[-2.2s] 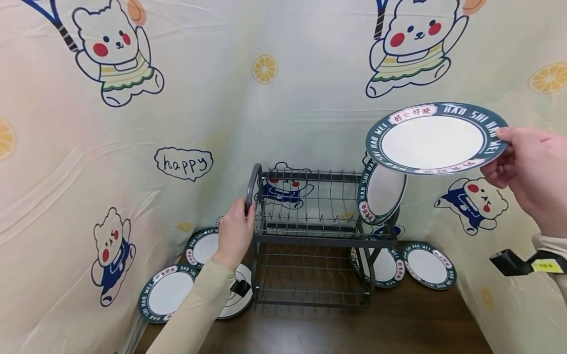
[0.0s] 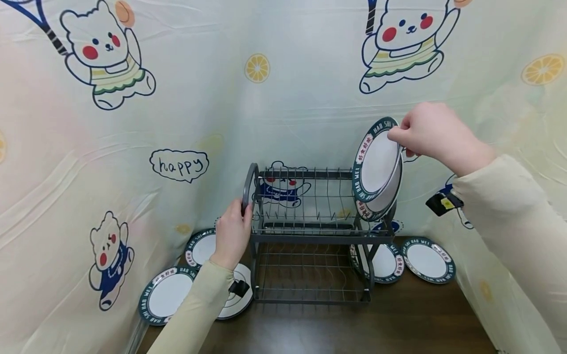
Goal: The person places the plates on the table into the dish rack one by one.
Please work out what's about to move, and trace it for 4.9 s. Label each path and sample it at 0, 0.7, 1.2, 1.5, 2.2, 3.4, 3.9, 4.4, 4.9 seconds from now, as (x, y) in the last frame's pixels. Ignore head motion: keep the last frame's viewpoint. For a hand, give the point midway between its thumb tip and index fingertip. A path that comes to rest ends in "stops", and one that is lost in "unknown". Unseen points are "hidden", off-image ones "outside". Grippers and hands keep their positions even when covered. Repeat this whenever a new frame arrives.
white plate with teal lettered rim: (377, 160) (363, 172) (365, 177) (361, 182) stops
right hand: (391, 141) (374, 149) (376, 150) (371, 155) (362, 158) (364, 154) (367, 153) stops

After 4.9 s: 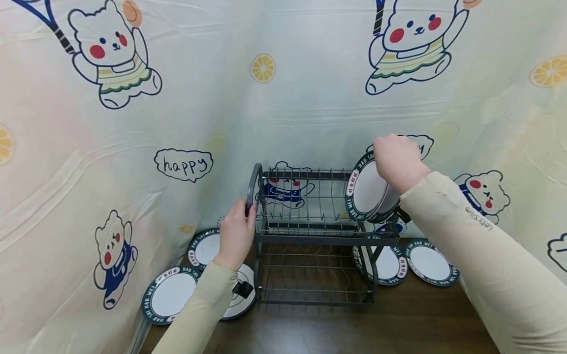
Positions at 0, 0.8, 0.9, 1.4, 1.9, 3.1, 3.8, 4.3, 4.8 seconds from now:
right hand: (375, 157) (378, 155) (378, 154) (388, 155) (400, 163) (435, 202) (435, 222) (433, 239) (429, 250)

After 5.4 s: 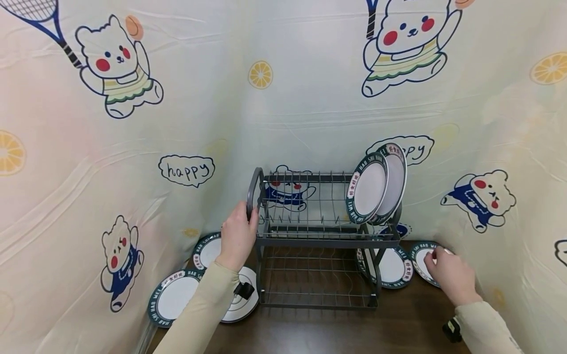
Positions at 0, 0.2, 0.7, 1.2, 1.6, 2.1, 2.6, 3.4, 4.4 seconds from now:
right hand: (425, 260) (422, 262) (417, 271) (415, 279) (409, 283) (402, 288) (394, 293) (390, 291) (395, 287)

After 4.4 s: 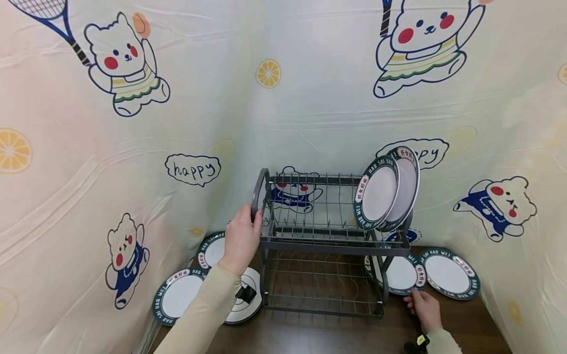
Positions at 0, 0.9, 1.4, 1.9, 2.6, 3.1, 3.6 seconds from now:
white plate with teal lettered rim: (396, 271) (410, 273) (422, 274) (436, 274) (448, 272) (453, 270) (462, 261)
right hand: (403, 294) (419, 297) (434, 299) (451, 303) (463, 303) (470, 300) (482, 293)

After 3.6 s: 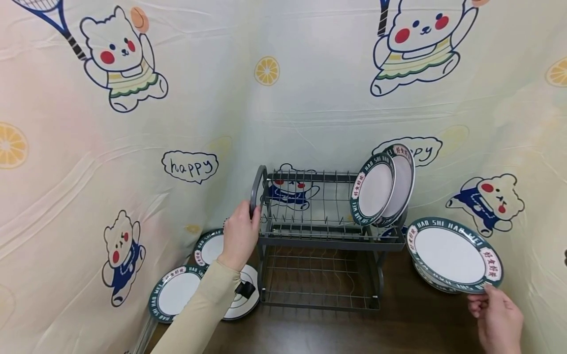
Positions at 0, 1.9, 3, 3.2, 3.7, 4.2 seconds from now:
white plate with teal lettered rim: (455, 256) hidden (501, 185) (500, 177) (482, 158) (465, 140)

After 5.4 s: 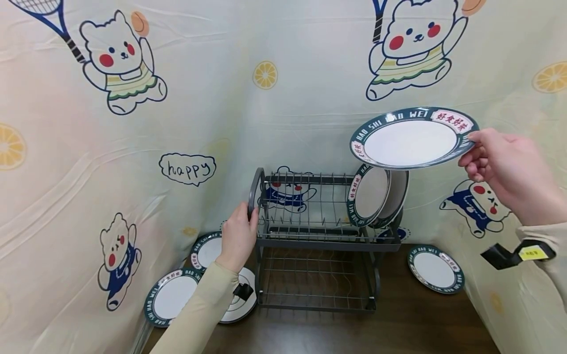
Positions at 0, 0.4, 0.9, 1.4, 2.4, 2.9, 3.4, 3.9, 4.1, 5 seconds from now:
white plate with teal lettered rim: (414, 138) (401, 144) (387, 154) (381, 161) (369, 173) (364, 179) (360, 186) (356, 190) (355, 190) (353, 186)
right hand: (457, 136) (437, 136) (419, 138) (409, 142) (384, 148) (376, 153) (371, 159) (364, 163) (364, 163) (360, 160)

